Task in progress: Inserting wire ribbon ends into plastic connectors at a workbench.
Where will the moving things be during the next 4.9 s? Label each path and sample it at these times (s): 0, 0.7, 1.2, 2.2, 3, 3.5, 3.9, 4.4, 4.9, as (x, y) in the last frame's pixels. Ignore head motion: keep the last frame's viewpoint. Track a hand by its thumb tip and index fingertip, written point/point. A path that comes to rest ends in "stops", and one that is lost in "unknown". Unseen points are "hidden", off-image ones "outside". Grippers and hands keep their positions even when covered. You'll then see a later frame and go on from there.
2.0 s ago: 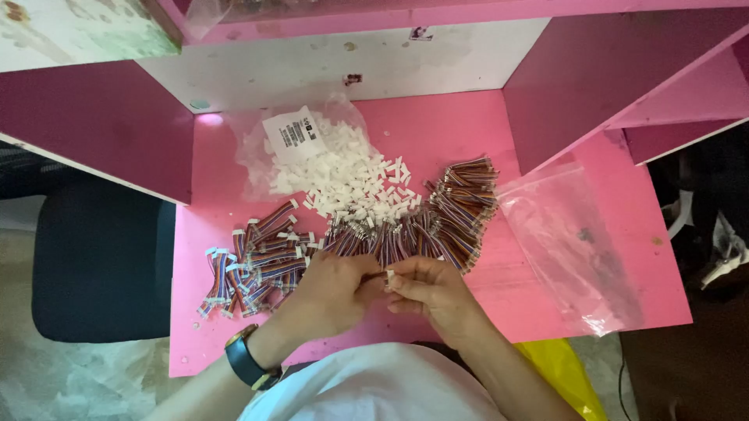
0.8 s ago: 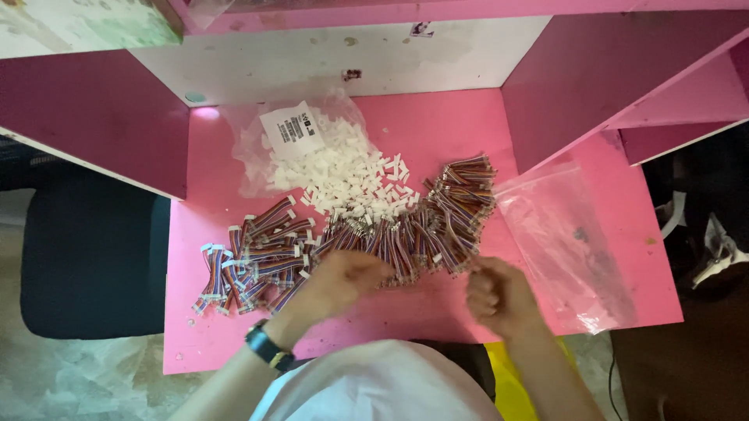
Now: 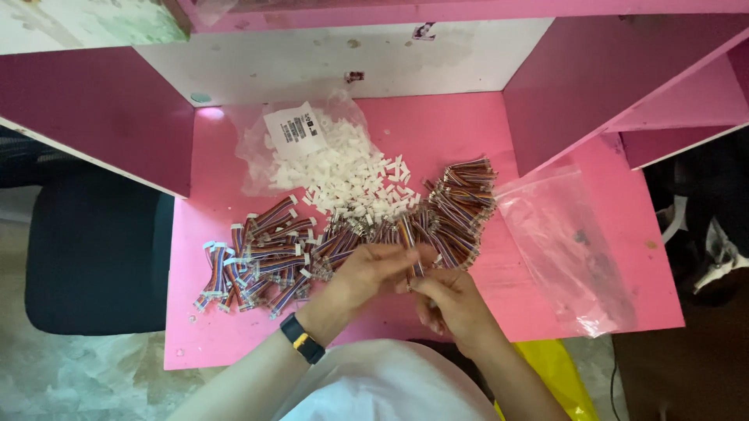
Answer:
multicolored ribbon cable: (412, 248) (406, 292) (386, 272) (380, 304) (366, 304) (365, 303) (376, 296) (384, 287) (382, 289)
white plastic connector: hidden hidden (427, 262) (408, 293) (410, 288) (407, 288) (405, 291) (405, 280) (398, 287)
left hand: (414, 258)/(428, 259) (418, 270)/(423, 287) (394, 257)/(404, 258) (395, 313)/(402, 317) (389, 303)/(394, 310) (391, 302)/(394, 309) (391, 298)/(394, 306) (383, 294)/(391, 307) (384, 297)/(379, 305)
right hand: (415, 283)/(403, 294) (420, 243)/(427, 268) (432, 270)/(419, 228) (422, 299)/(406, 286) (423, 293)/(409, 281) (420, 293)/(407, 281) (412, 295)/(406, 281) (413, 289)/(406, 275) (403, 298)/(396, 285)

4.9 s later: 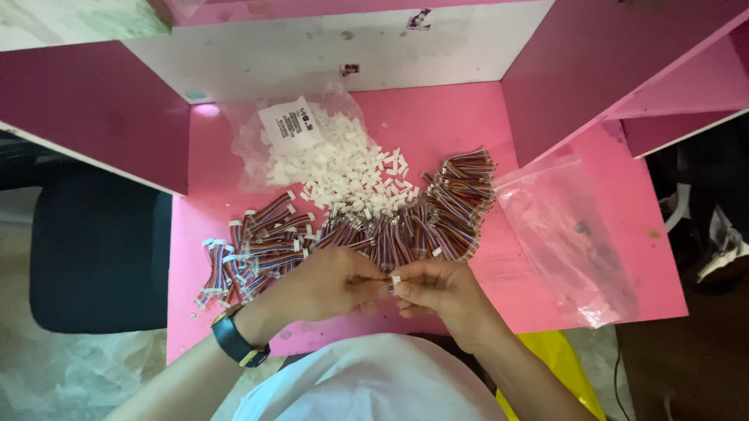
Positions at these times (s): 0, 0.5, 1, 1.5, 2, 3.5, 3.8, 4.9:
multicolored ribbon cable: (379, 284) (375, 273) (256, 251) hidden hidden hidden hidden hidden
multicolored ribbon cable: hidden hidden hidden hidden hidden (353, 209) (349, 208) (367, 248)
handful of white plastic connectors: hidden hidden hidden hidden (364, 156) (395, 261) (392, 263) (423, 202)
left hand: (381, 292)/(377, 300) (375, 283)/(366, 284) (273, 250)/(272, 242) (274, 267)/(271, 248) (330, 259)/(321, 252) (356, 236)/(364, 227) (362, 229)/(372, 232) (375, 221)/(384, 232)
right hand: (401, 292)/(394, 279) (404, 279)/(400, 269) (389, 220)/(383, 216) (316, 189)/(306, 169) (360, 158)/(358, 151) (376, 241)/(373, 250) (374, 242)/(371, 253) (390, 199)/(387, 206)

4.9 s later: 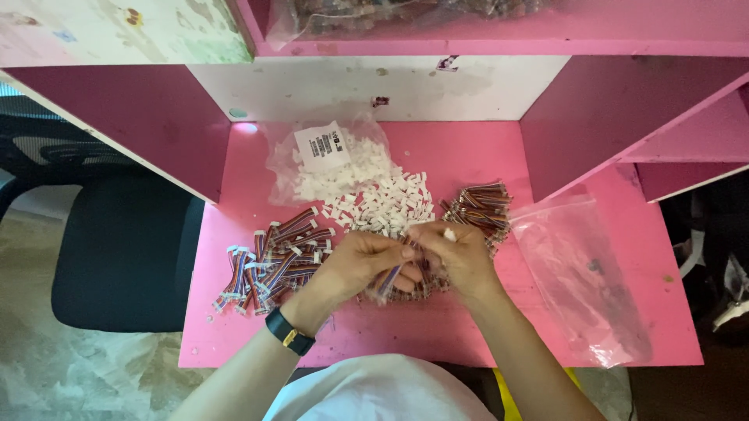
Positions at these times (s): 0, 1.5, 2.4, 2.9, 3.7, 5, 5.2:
multicolored ribbon cable: (393, 275) (299, 273) (387, 295) (377, 295) (359, 289) stops
handful of white plastic connectors: (449, 236) (426, 277) (427, 291) (437, 290) (442, 287) (445, 294) (446, 293)
left hand: (405, 251)/(411, 261) (298, 250)/(308, 251) (399, 296)/(405, 297) (391, 289)/(398, 292) (387, 282)/(391, 286) stops
right hand: (419, 231)/(414, 237) (419, 245)/(401, 256) (401, 272)/(389, 266) (416, 273)/(397, 263) (419, 273)/(397, 258) (413, 279)/(398, 263) (413, 277)/(398, 263)

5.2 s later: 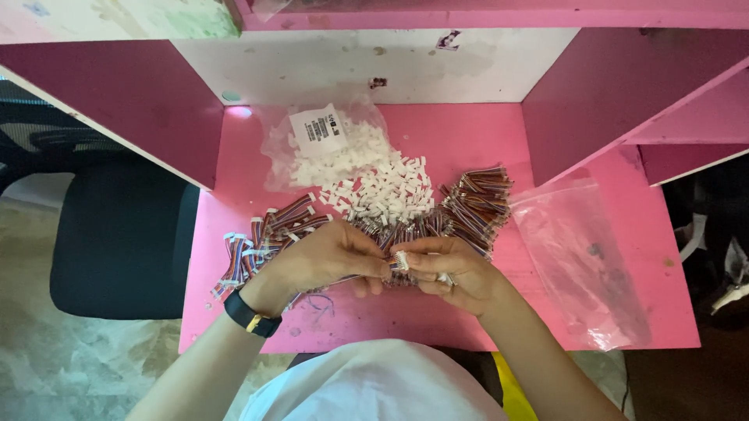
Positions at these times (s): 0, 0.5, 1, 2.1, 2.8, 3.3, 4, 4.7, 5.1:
multicolored ribbon cable: (360, 275) (371, 273) (374, 264) hidden hidden hidden hidden hidden hidden
multicolored ribbon cable: hidden hidden hidden hidden (405, 250) (403, 267) (398, 269) (389, 281) (388, 280)
handful of white plastic connectors: (445, 278) (440, 280) (425, 273) (460, 254) (442, 292) (445, 285) (448, 272) (442, 283) (456, 287)
left hand: (385, 271)/(386, 273) (382, 272)/(385, 280) (379, 270)/(384, 284) (364, 260)/(363, 252) (410, 261)/(405, 266) (409, 246)/(421, 251) (419, 248)/(424, 249) (406, 274)/(415, 269) (401, 279)/(410, 282)
right hand: (411, 262)/(396, 248) (407, 267)/(395, 255) (392, 267)/(388, 254) (455, 212)/(437, 222) (412, 265)/(415, 275) (423, 257)/(420, 266) (440, 237)/(410, 234) (422, 252)/(400, 250) (424, 275)/(413, 261)

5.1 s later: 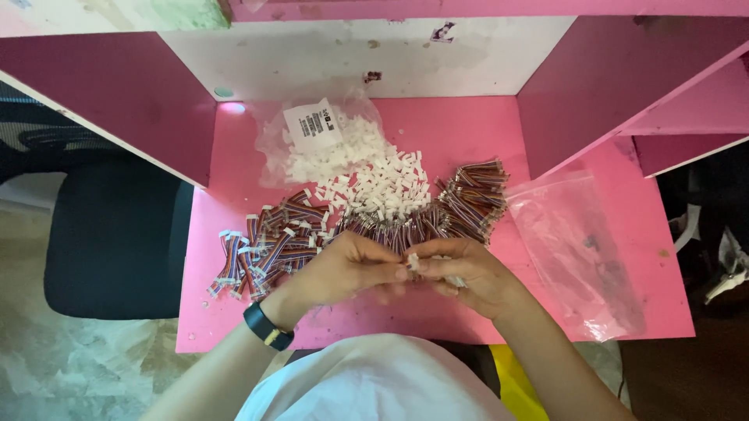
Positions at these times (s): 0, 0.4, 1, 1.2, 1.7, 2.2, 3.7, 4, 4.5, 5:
multicolored ribbon cable: (386, 275) (368, 281) (369, 276) (378, 272) (385, 252) (383, 250) hidden hidden hidden hidden
multicolored ribbon cable: hidden hidden hidden hidden hidden hidden (440, 243) (416, 237) (413, 258) (409, 269)
handful of white plastic connectors: (454, 281) (458, 279) (457, 281) (446, 271) (439, 253) (432, 253) (478, 284) hidden hidden hidden
white plastic connector: (413, 261) (414, 263) (410, 260) (407, 262) (407, 249) (402, 248) hidden hidden hidden hidden
left hand: (399, 273)/(408, 276) (398, 274)/(403, 281) (399, 272)/(400, 276) (397, 272)/(397, 276) (397, 257)/(395, 274) (387, 255)/(387, 271) (406, 228)/(424, 254) (441, 244)/(439, 253) (426, 246)/(436, 250) (421, 247)/(426, 266)
right hand: (422, 269)/(411, 254) (425, 268)/(410, 248) (422, 268)/(410, 248) (416, 269)/(410, 253) (408, 262)/(405, 249) (402, 260)/(399, 247) (454, 256)/(456, 269) (424, 274)/(425, 285) (446, 220)/(437, 246) (426, 223)/(419, 233)

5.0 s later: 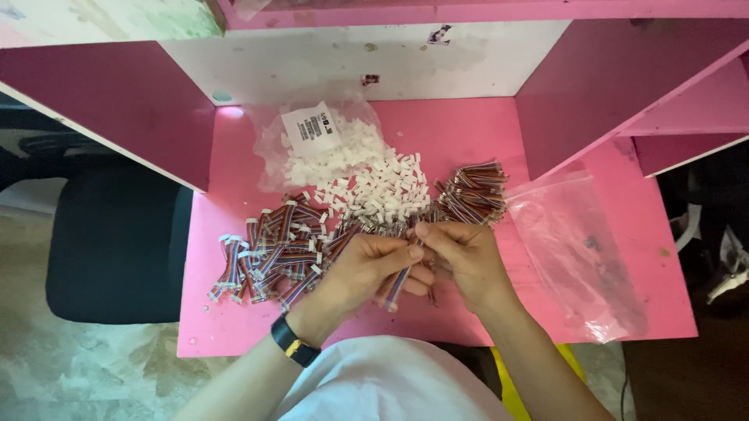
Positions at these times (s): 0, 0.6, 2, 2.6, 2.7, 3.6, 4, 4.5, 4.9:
multicolored ribbon cable: (403, 274) (388, 275) (383, 287) (362, 287) (364, 286) (375, 280) (378, 277) (376, 272) (377, 268)
white plastic connector: hidden hidden (412, 282) (406, 274) (405, 273) (402, 271) (404, 273) (397, 266) (395, 262)
left hand: (414, 251)/(420, 269) (403, 254)/(414, 266) (398, 289)/(405, 299) (391, 280)/(395, 290) (391, 283)/(393, 290) (391, 277)/(392, 286) (391, 277)/(394, 290) (374, 273)/(382, 288) (380, 272)/(387, 291)
right hand: (419, 227)/(413, 237) (406, 231)/(402, 241) (416, 282)/(402, 268) (417, 278)/(400, 258) (418, 277)/(402, 261) (411, 279)/(407, 264) (409, 279)/(404, 266) (400, 276)/(398, 263) (396, 274)/(393, 259)

